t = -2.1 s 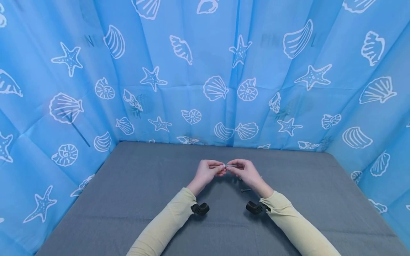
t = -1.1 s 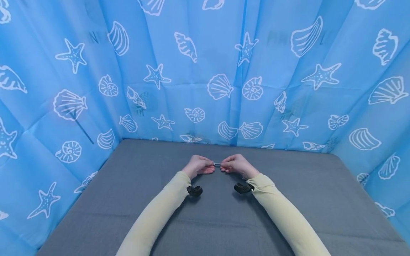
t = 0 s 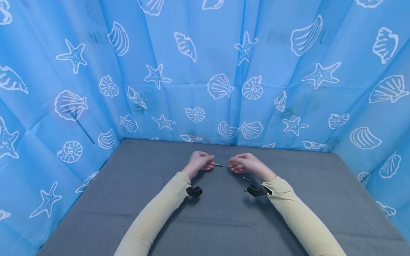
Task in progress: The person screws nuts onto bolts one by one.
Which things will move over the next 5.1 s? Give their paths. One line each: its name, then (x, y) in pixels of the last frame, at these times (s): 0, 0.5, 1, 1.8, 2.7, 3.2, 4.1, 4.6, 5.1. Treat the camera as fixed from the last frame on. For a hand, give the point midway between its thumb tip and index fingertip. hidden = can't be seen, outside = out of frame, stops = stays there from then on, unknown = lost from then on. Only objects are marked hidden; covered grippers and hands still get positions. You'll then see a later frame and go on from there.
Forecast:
silver bolt: (247, 179) (247, 179) (247, 179) (247, 180) (245, 178) (241, 160) (235, 159) (233, 163) (233, 163)
small silver nut: hidden hidden (265, 177) (265, 178) (265, 176) (259, 161) (239, 159) (237, 162) (237, 163)
left hand: (218, 158) (238, 162) (246, 171) (249, 180) (247, 178) (243, 162) (236, 160) (234, 163) (233, 164)
right hand: (235, 161) (260, 165) (271, 170) (268, 179) (269, 177) (263, 162) (243, 160) stops

